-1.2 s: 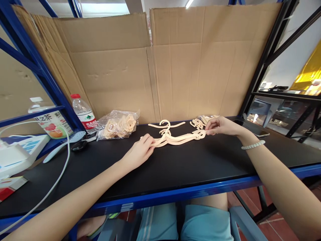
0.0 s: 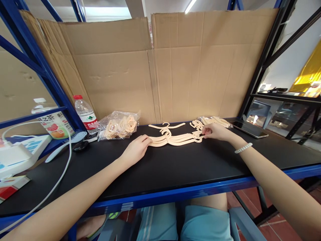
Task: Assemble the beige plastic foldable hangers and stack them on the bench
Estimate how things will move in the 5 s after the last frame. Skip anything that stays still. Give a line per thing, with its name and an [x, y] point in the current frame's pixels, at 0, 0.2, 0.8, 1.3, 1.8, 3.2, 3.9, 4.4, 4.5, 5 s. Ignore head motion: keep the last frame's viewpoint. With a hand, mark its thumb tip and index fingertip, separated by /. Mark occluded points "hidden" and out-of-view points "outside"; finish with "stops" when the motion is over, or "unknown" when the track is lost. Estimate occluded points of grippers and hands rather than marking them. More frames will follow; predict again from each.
left hand: [147, 144]/[152, 145] [147, 144]/[152, 145] [146, 144]/[149, 143] [144, 147]/[152, 141] [143, 148]/[154, 138] [145, 143]/[147, 140] [145, 142]/[147, 140] [145, 142]/[147, 141] [145, 142]/[147, 141] [144, 138]/[150, 138]
right hand: [204, 137]/[204, 136] [204, 137]/[203, 137] [201, 138]/[202, 138] [200, 133]/[203, 136] [203, 127]/[206, 131] [204, 127]/[204, 129] [204, 127]/[205, 130] [204, 128]/[205, 131] [204, 128]/[204, 131] [202, 124]/[203, 126]

